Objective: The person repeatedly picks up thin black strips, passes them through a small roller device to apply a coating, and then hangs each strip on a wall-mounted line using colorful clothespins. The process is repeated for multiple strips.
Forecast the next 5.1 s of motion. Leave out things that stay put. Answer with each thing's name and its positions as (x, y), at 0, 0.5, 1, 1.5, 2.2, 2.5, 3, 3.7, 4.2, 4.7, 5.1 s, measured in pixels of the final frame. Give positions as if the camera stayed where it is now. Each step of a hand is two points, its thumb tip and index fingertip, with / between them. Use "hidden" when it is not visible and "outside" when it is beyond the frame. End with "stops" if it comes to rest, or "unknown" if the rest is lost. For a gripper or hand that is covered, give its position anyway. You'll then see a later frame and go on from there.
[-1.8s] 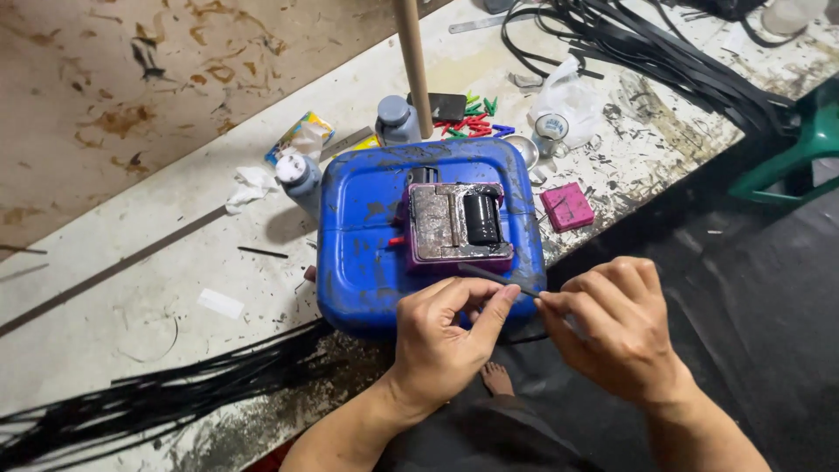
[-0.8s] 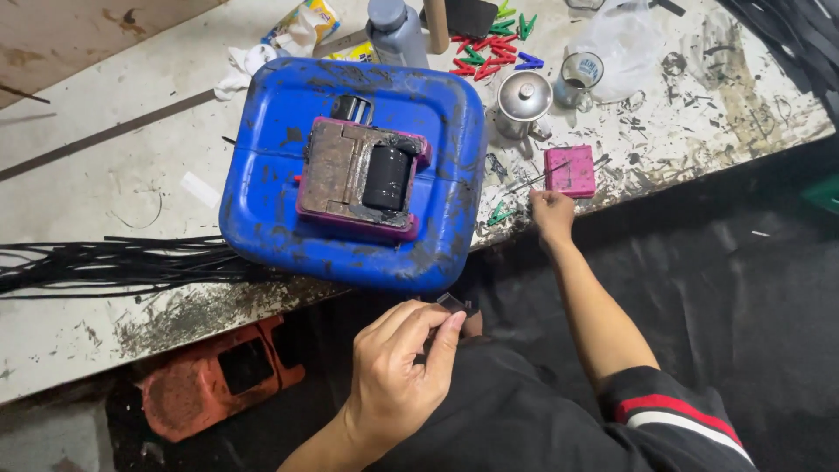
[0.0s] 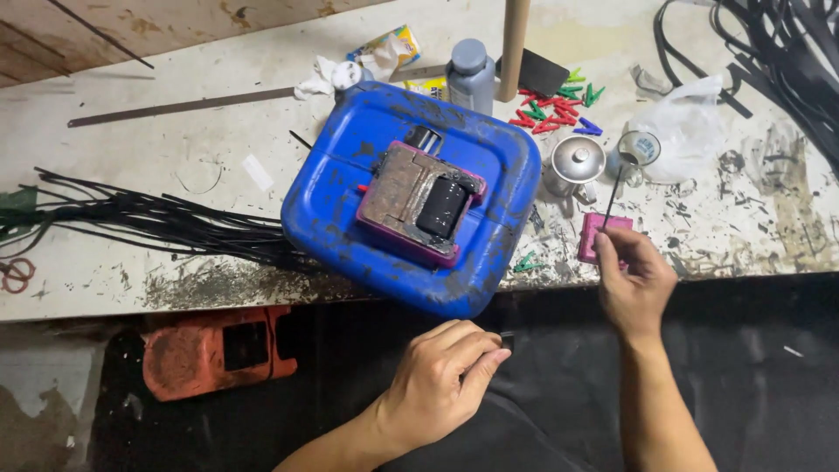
thin black strip: (506, 344) (500, 338) (491, 334) (489, 334) (481, 337) (481, 339) (475, 339) (470, 342) (470, 353) (469, 355) (462, 359)
thin dark applicator stick: (611, 201) (505, 193) (501, 203) (495, 202) (501, 217) (480, 213) (492, 220) (561, 219) (583, 228) (575, 250) (578, 248)
left hand: (506, 350)/(497, 356) (496, 349)/(489, 351) (485, 344)/(480, 346) (482, 342)/(478, 344) (473, 347)/(468, 345) (473, 350)/(468, 348) (468, 350)/(464, 349) (461, 353)/(456, 353) (464, 359)/(459, 357) (468, 372)/(463, 372) (464, 372)/(456, 372)
right hand: (599, 238)/(602, 234) (534, 221)/(532, 216) (528, 223)/(526, 221) (520, 216)/(520, 216) (534, 231)/(531, 231) (513, 229)/(512, 225) (532, 238)/(527, 235) (586, 240)/(589, 231) (577, 251)/(581, 250) (556, 249)/(556, 252) (557, 244)/(563, 254)

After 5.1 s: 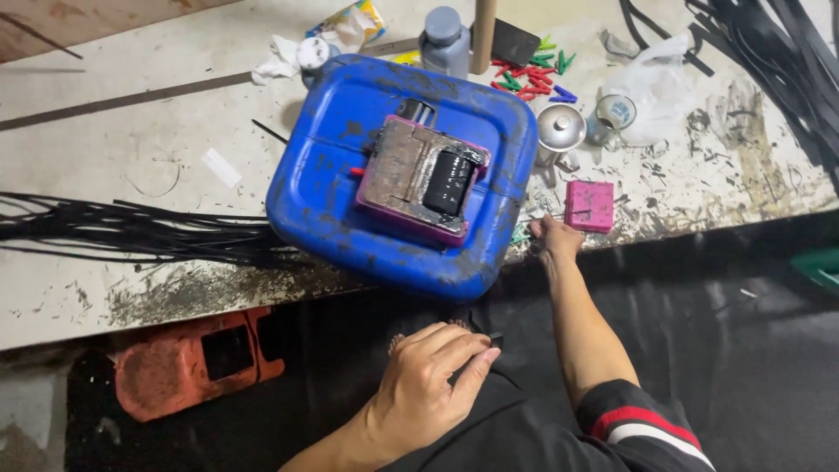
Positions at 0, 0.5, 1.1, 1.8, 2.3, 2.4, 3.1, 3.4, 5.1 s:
thin black strip: (490, 336) (422, 348) (284, 383) outside outside outside outside outside outside
left hand: (495, 348)/(486, 349) (427, 361)/(421, 370) (184, 453)/outside outside outside outside outside outside outside
right hand: (543, 213)/(551, 223) (566, 243)/(562, 260) (357, 368)/(369, 352) outside/(190, 450) outside/(120, 458) outside/(114, 456) (106, 456)/(119, 439) (116, 444)/(129, 427) outside

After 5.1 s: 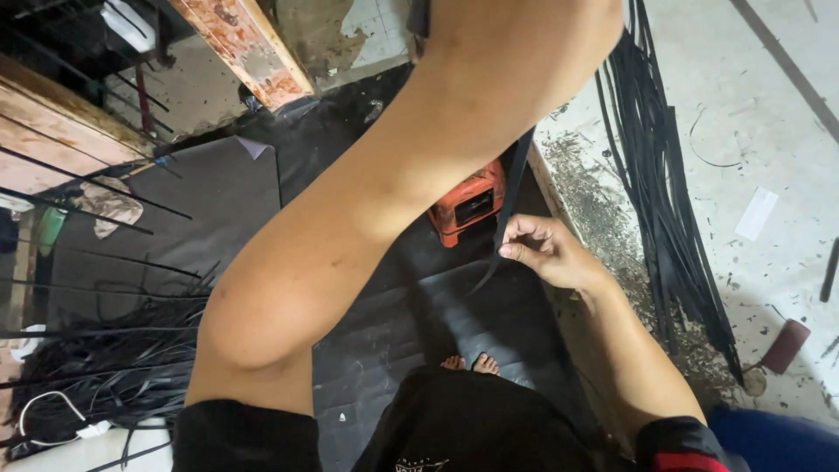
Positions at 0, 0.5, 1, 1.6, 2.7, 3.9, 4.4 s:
thin black strip: (511, 194) (527, 196) (527, 184) (453, 95) outside outside hidden
right hand: (501, 250)/(501, 249) (513, 248)/(513, 248) (522, 234)/(529, 233) (514, 116)/(519, 116) outside outside outside

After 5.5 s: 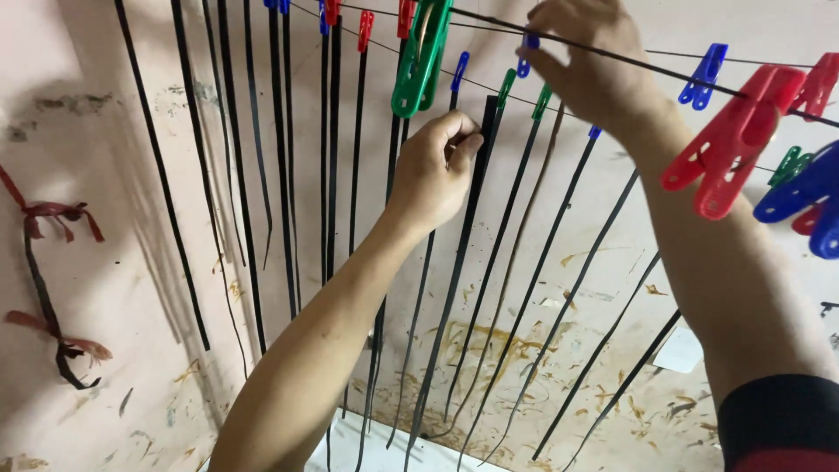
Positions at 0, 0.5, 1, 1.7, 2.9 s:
blue clothespin: (527, 52) (511, 47) (495, 41) (495, 45) (486, 42)
left hand: (476, 138)/(477, 145) (479, 116)/(480, 124) (468, 108)/(473, 122) (468, 101)/(476, 111) (500, 277)/(505, 242)

